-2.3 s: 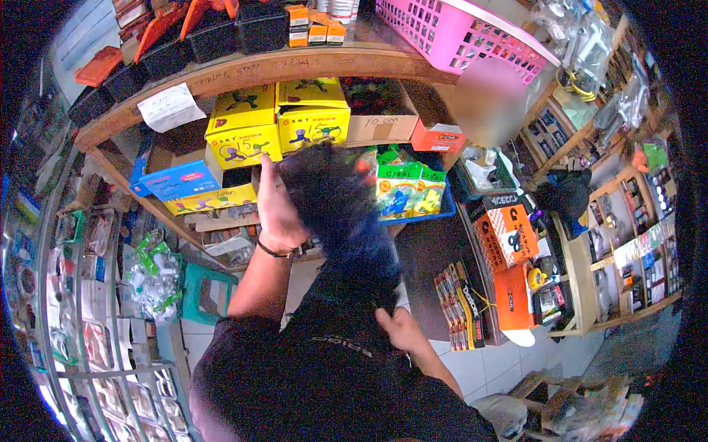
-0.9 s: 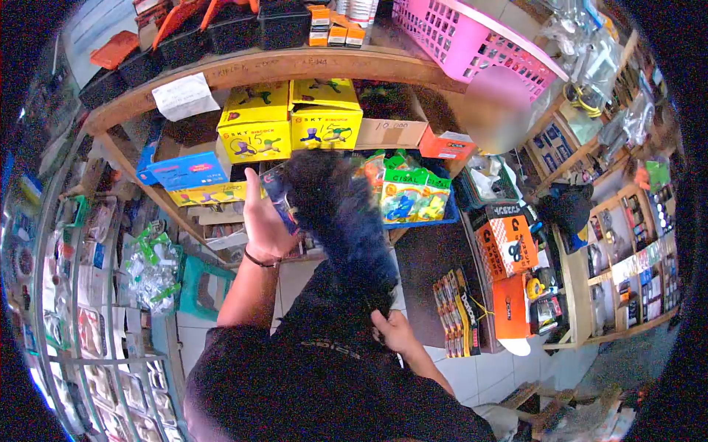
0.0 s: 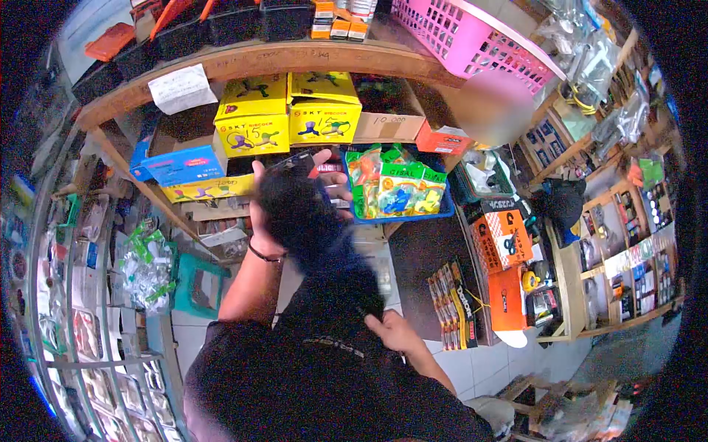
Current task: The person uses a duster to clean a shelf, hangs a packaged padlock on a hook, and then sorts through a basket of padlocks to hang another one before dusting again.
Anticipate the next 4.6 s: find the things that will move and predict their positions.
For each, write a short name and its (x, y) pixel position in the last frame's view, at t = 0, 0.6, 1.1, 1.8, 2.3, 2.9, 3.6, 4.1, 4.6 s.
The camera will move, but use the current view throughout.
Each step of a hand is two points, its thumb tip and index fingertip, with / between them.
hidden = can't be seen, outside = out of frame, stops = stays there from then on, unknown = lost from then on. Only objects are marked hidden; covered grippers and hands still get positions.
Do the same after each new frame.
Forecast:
black feather duster with pink handle: (321, 249) (311, 246) (335, 225) (251, 240) (205, 245) (220, 209) (213, 262) (216, 239) (242, 228)
brass padlock in dark blue blister pack: (297, 177) (292, 179) (263, 196) (211, 166) (126, 188) (124, 200) (122, 216) (127, 209) (132, 210)
left hand: (252, 162)/(333, 157) (241, 162)/(317, 153) (227, 163)/(295, 144) (166, 143)/(236, 129) (102, 186)/(130, 153) (102, 183)/(129, 144) (95, 216)/(123, 175) (103, 211)/(132, 173) (122, 209)/(159, 169)
right hand: (366, 318)/(371, 329) (363, 313)/(382, 330) (363, 307)/(373, 326) (304, 293)/(321, 308) (249, 280)/(274, 291) (263, 255)/(288, 269) (269, 285)/(297, 292) (268, 285)/(293, 298) (292, 289)/(317, 303)

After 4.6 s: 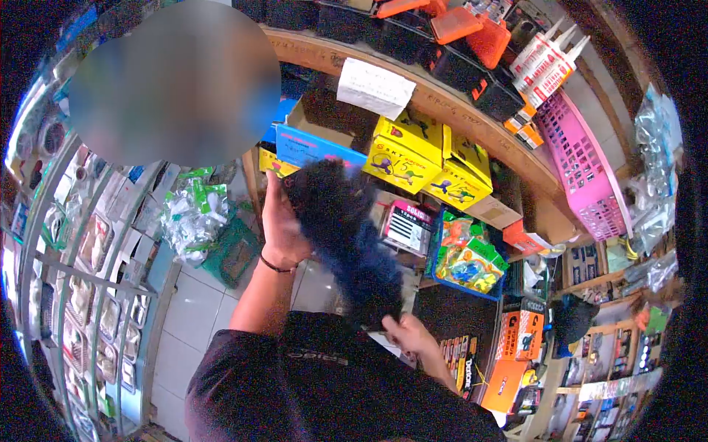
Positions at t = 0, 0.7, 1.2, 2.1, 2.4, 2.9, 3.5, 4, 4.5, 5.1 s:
black feather duster with pink handle: (354, 245) (365, 234) (360, 242) (380, 231) (354, 241) (370, 228) (328, 250) (357, 240) (378, 237) (320, 267)
brass padlock in dark blue blister pack: (291, 190) (314, 203) hidden hidden (383, 168) (371, 174) (356, 181) (364, 164) (364, 174) (364, 186)
left hand: (259, 172)/(325, 156) (282, 160)/(360, 154) (296, 157)/(370, 160) (356, 132)/(425, 154) (345, 132)/(419, 158) (319, 126)/(398, 141) (313, 131)/(393, 149) (321, 132)/(404, 155) (327, 130)/(406, 149) (334, 138)/(408, 162)
right hand: (381, 321)/(393, 339) (393, 313)/(397, 337) (396, 312)/(397, 337) (401, 310)/(406, 333) (389, 318)/(399, 339) (386, 307)/(389, 329) (379, 315)/(387, 335) (387, 315)/(394, 336) (399, 312)/(405, 335) (384, 321)/(394, 337)

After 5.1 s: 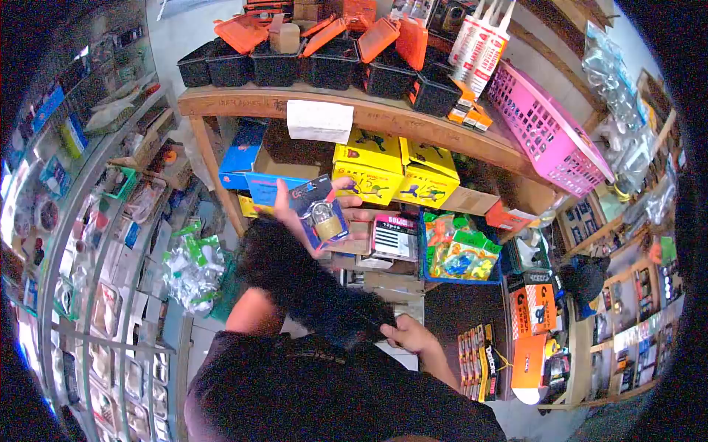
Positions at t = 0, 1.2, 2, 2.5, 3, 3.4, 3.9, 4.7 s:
black feather duster with pink handle: (313, 293) (387, 155) (391, 162) stops
brass padlock in dark blue blister pack: (320, 213) (276, 286) (477, 145) (554, 163) (517, 11) outside outside hidden
left hand: (285, 179)/(354, 183) (265, 265)/(295, 257) (543, 72)/(537, 116) (629, 121)/(605, 137) unknown
right hand: (381, 329)/(395, 341) (386, 169)/(398, 150) (528, 236)/(591, 153) (589, 206)/(626, 166) (581, 69)/(599, 27) unknown

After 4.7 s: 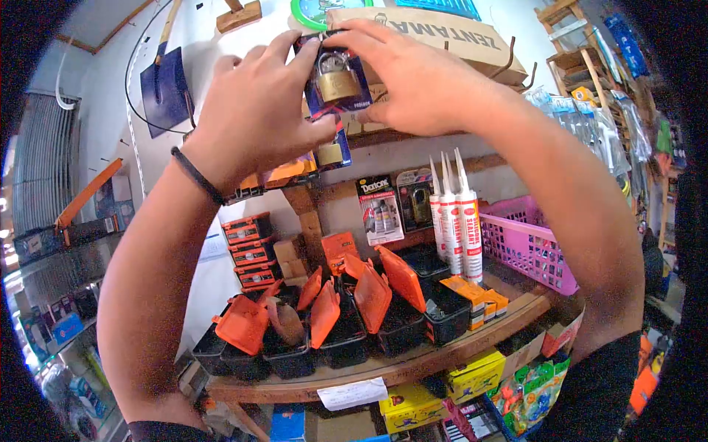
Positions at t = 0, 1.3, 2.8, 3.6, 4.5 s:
brass padlock in dark blue blister pack: (335, 77) (337, 131) (328, 141) (328, 141) hidden
left hand: (319, 111)/(317, 40) (313, 169)/(315, 109) (322, 202)/(319, 171) (600, 418)/(611, 388) (605, 350)/(604, 328)
right hand: (364, 102)/(337, 40) (369, 147)/(326, 100) (405, 204)/(367, 154) (625, 385)/(614, 381) (612, 305)/(613, 294)

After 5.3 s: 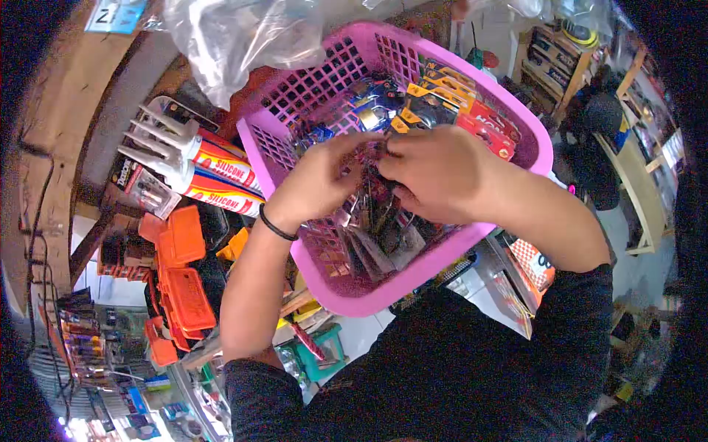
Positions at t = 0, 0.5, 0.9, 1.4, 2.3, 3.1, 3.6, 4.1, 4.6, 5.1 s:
black feather duster with pink handle: (299, 331) (299, 331) (299, 331) (299, 331) hidden (277, 326) (292, 350) (314, 397) (305, 389) (309, 373)
brass padlock in dark blue blister pack: (371, 177) (359, 197) (349, 184) (340, 193) (294, 425) (301, 403) (316, 397) hidden hidden hidden
left hand: (356, 176)/(373, 145) (362, 176)/(360, 167) (336, 143)/(336, 137) (274, 144)/(312, 135) (271, 419)/(271, 414) (281, 397)/(291, 395) (294, 388)/(307, 388) (269, 388)/(278, 377) (248, 406)/(254, 390) (243, 400)/(259, 387)
right hand: (409, 191)/(400, 170) (406, 215)/(402, 184) (388, 214)/(362, 128) (375, 216)/(333, 141) (313, 422)/(285, 428) (284, 347)/(289, 329) (307, 371)/(317, 366) (357, 426)/(354, 412) (360, 420)/(356, 409) (368, 407)/(363, 395)

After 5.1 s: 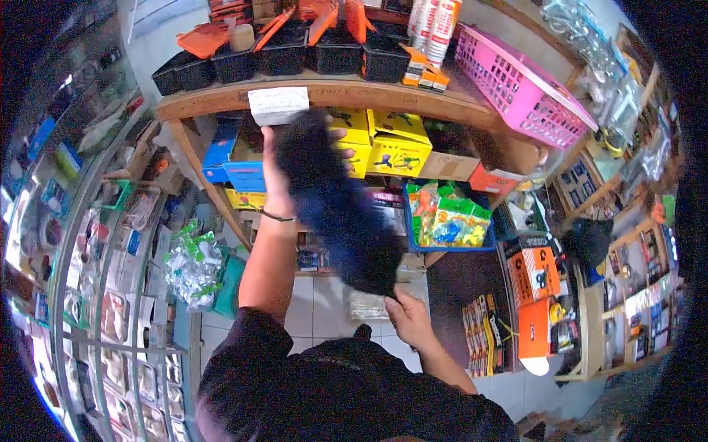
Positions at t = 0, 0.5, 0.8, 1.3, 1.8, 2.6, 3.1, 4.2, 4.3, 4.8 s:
black feather duster with pink handle: (337, 208) (374, 190) (393, 171) (392, 169) (394, 173) (375, 200) (373, 204) (403, 194) (367, 219) (362, 228)
brass padlock in dark blue blister pack: hidden (345, 158) (366, 138) (359, 132) (366, 135) (393, 127) (393, 133) (372, 159) (394, 154) (372, 162)
left hand: (261, 128)/(329, 120) (314, 110)/(373, 108) (316, 91)/(385, 82) (324, 79)/(378, 83) (329, 84)/(393, 92) (352, 91)/(408, 97) (346, 95)/(405, 101) (344, 112)/(386, 116) (347, 115)/(400, 119) (323, 132)/(375, 129)
right hand: (385, 305)/(384, 286) (414, 277)/(409, 268) (417, 263)/(413, 252) (422, 258)/(415, 249) (423, 264)/(418, 256) (431, 271)/(428, 270) (431, 271)/(433, 278) (434, 276)/(434, 281) (431, 283)/(430, 287) (430, 287)/(424, 286)

